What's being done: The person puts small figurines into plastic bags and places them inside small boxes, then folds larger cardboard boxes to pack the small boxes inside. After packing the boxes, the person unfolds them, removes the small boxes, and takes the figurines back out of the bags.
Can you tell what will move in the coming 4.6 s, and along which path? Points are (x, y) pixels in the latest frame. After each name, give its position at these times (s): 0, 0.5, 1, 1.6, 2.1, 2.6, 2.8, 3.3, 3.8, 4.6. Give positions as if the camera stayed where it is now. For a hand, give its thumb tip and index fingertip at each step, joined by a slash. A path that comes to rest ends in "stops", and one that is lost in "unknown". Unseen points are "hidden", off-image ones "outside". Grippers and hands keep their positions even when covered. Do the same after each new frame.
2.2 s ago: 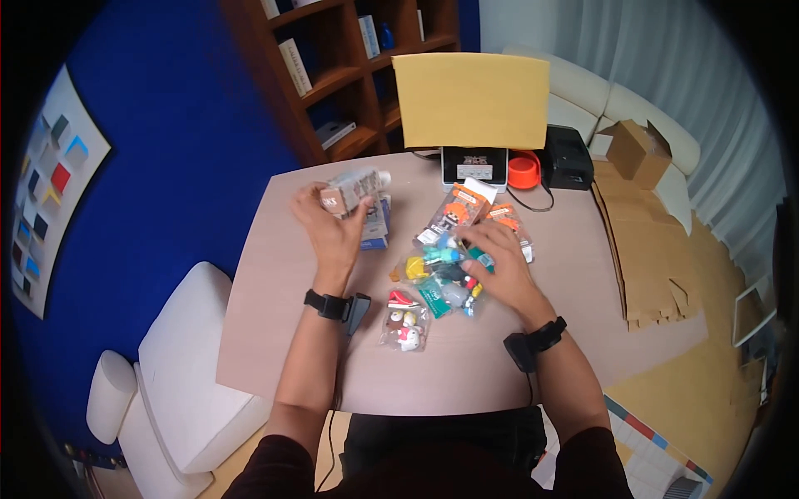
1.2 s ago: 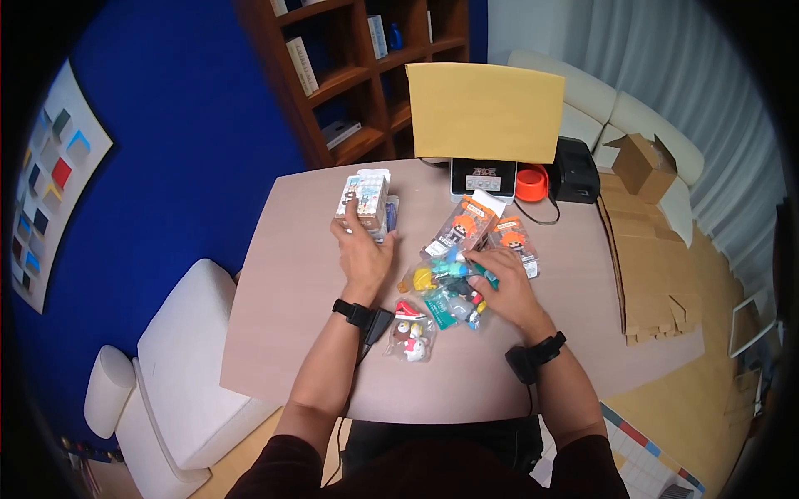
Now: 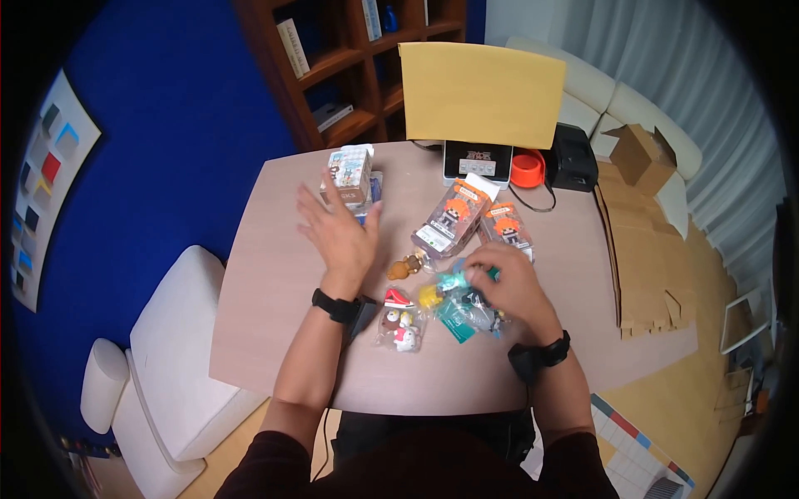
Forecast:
white and brown printed small box: (351, 173) (351, 173) (351, 173) (411, 148) (409, 163) (439, 193) stops
white and gray printed small box: (363, 200) (363, 200) (359, 185) (349, 182) stops
clear box with orange print: (453, 217) (453, 217) (453, 217) (453, 217) (453, 217) (472, 208) (481, 209) (472, 177) (457, 224) (451, 239)
left hand: (368, 208)/(320, 170) (466, 206)/(457, 165) (387, 225)/(384, 184) (421, 189)/(415, 156) (410, 198)/(427, 178) (473, 227)/(456, 167) (477, 232)/(473, 173) (469, 185)/(434, 131) (437, 215)/(444, 190) (448, 259)/(438, 211)
right hand: (471, 277)/(467, 265) (514, 236)/(513, 233) (510, 239)/(509, 237) (508, 241)/(508, 238) (507, 241)/(507, 238) (508, 240)/(507, 235) (507, 241)/(508, 235) (509, 240)/(512, 222) (480, 263)/(486, 224) (463, 269)/(470, 220)

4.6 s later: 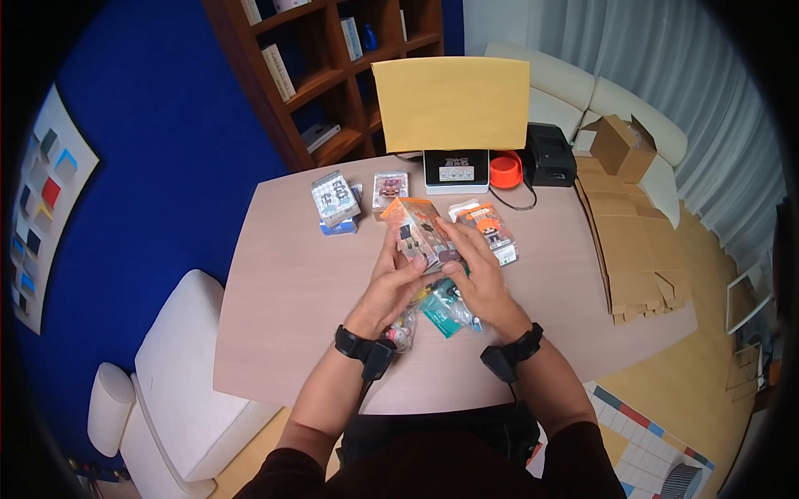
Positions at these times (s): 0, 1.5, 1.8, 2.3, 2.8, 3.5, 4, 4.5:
clear box with orange print: (421, 235) (400, 219) (377, 183) (390, 182) (399, 195) stops
clear box with orange print: (488, 232) (488, 232) (486, 225) (482, 228) (505, 227) (503, 220) (472, 183) (476, 216)
left hand: (425, 256)/(416, 215) (427, 243)/(380, 197) (400, 203)/(361, 182) (416, 197)/(378, 181) (485, 256)/(496, 195) (497, 232)/(507, 201) (453, 191)/(443, 145) (443, 207)/(444, 182)
right hand: (441, 266)/(445, 220) (446, 257)/(446, 229) (470, 243)/(469, 228) (483, 253)/(494, 213) (501, 238)/(512, 195) (498, 228)/(518, 186) (513, 214)/(520, 191) (489, 229)/(498, 191)

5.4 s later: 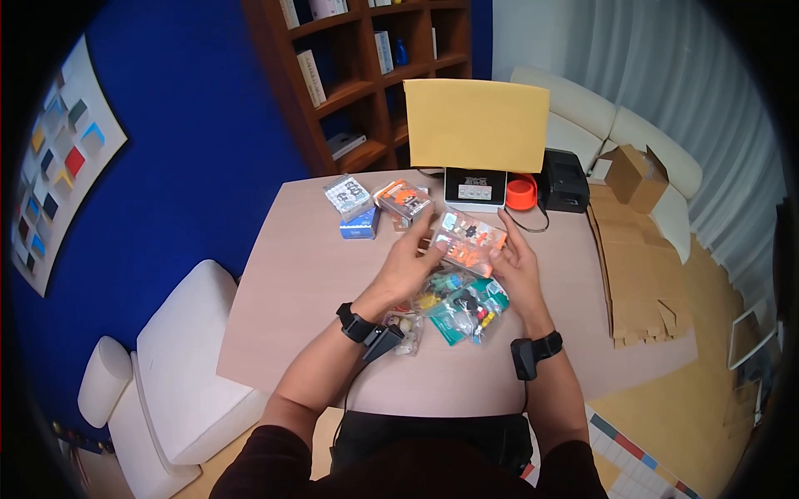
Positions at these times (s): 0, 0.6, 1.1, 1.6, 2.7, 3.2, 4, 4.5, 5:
clear box with orange print: (468, 242) (387, 188) stops
small green box: (468, 311) (468, 311) (468, 311) (468, 311) (474, 313) (500, 299) (463, 231) (332, 185) (342, 186)
clear bag with Mickey Mouse figurine: (472, 312) (472, 312) (472, 312) (472, 304) (447, 257) (439, 257) stops
clear bag with pink and white figurines: hidden (492, 264) (500, 260) (507, 261) (504, 252) stops
left hand: (443, 245)/(433, 210) (390, 212)/(394, 180) (474, 298)/(478, 265) (483, 327)/(482, 304) (438, 246)/(440, 222) (496, 319)/(497, 255) (452, 238)/(440, 197) (344, 185)/(312, 188) (323, 176)/(331, 183)
right hand: (489, 251)/(499, 213) (496, 258)/(499, 240) (512, 265)/(508, 244) (509, 254)/(508, 238) (487, 306)/(481, 272) (498, 316)/(483, 274) (494, 254)/(494, 245) (488, 266)/(489, 258) (487, 271)/(486, 263)

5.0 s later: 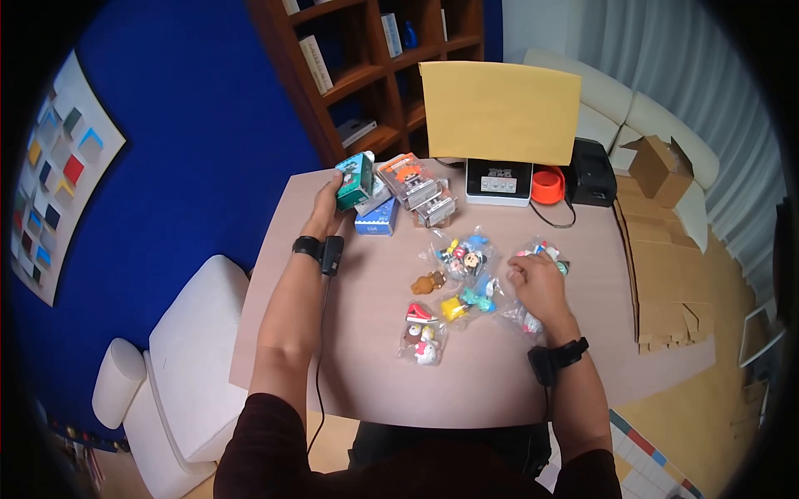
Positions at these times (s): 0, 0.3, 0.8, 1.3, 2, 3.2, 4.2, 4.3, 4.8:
white and gray printed small box: (373, 198) (382, 198) (395, 209) (399, 214) (395, 220) stops
small blue box: (377, 220) (383, 219) (401, 227) (400, 231) (395, 237) stops
clear box with orange print: (408, 181) (417, 179) (431, 182) stops
small green box: (355, 180) (368, 178) (382, 183) (394, 184) stops
clear bag with Mickey Mouse figurine: (464, 258) (464, 258) (464, 258) (464, 258) (464, 258) (474, 265) (450, 280) (445, 281) (442, 282)
clear bag with teal and yellow figurines: (469, 301) (469, 301) (469, 301) (469, 301) (469, 301) (469, 301) (481, 300) (483, 295) (483, 286)
yellow square figurine: (453, 308) (453, 308) (453, 308) (453, 308) (453, 308) (453, 308) (466, 312) (466, 309) (463, 296)
left hand: (333, 169)/(342, 176) (355, 166)/(369, 171) (355, 156)/(362, 175) (359, 163)/(387, 175) (440, 342)/(428, 293) (456, 237)/(458, 234) (438, 279)/(444, 262) (449, 284)/(450, 261) (456, 292)/(448, 284)
right hand: (514, 273)/(513, 264) (514, 274)/(513, 264) (514, 274)/(513, 265) (499, 282)/(498, 264) (492, 289)/(486, 258) (506, 276)/(504, 249) (509, 273)/(504, 270) (513, 268)/(509, 265) (518, 258)/(522, 252)

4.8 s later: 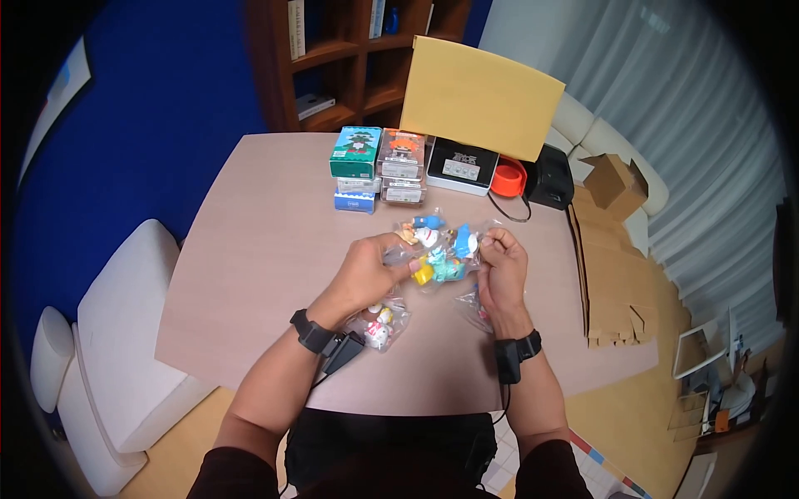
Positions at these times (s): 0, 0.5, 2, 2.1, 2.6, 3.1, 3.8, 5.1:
clear bag with teal and yellow figurines: (448, 261) (420, 252) (351, 221) (331, 219) (343, 232) (400, 263) (394, 253) hidden
clear bag with red shoe and animal figurines: (380, 323) (380, 323) (380, 323) (376, 318) (404, 289) (406, 318) (402, 308) (414, 251)
yellow square figurine: (423, 271) (427, 251) (431, 314) stops
left hand: (417, 266)/(408, 257) (410, 242)/(413, 223) (314, 186)/(336, 185) (297, 194)/(319, 192) (362, 219)/(354, 211) (411, 273)/(418, 266) (405, 256)/(415, 249) (385, 220)/(394, 213)
right hand: (482, 238)/(487, 233) (438, 265)/(442, 258) (401, 322)/(387, 294) (385, 352)/(361, 331) (412, 296)/(403, 294) (434, 332)/(418, 288) (418, 304)/(411, 284) (457, 237)/(455, 230)

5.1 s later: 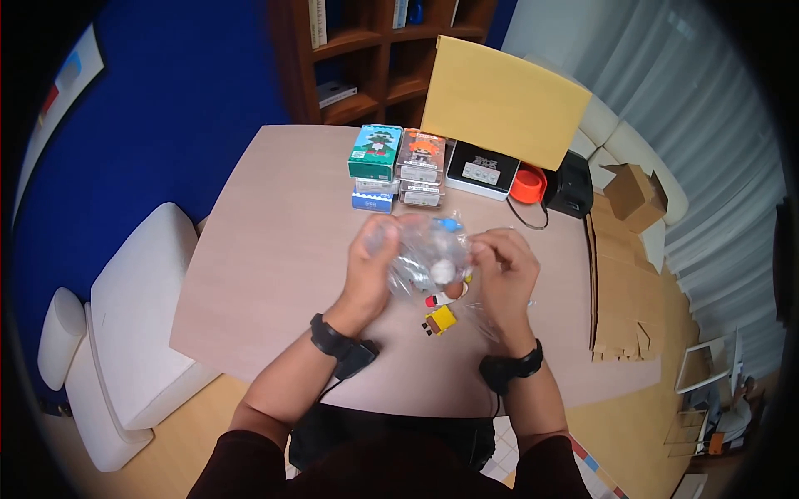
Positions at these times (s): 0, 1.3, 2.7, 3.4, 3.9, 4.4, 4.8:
clear bag with blue, white and tan figurines: (448, 226) (465, 240) hidden hidden hidden hidden hidden
clear bag with pink and white figurines: hidden hidden (520, 258) (502, 267) (501, 245) (511, 176) (491, 215)
left hand: (401, 230)/(410, 222) (439, 235)/(452, 203) (465, 259)/(487, 235) (498, 252)/(492, 246) (512, 204)/(504, 208) (478, 218)/(447, 172) (481, 257)/(479, 235)
right hand: (471, 250)/(470, 243) (509, 223)/(494, 198) (538, 235)/(531, 228) (507, 260)/(502, 254) (506, 263)/(519, 203) (511, 204)/(530, 183) (507, 248)/(519, 194)

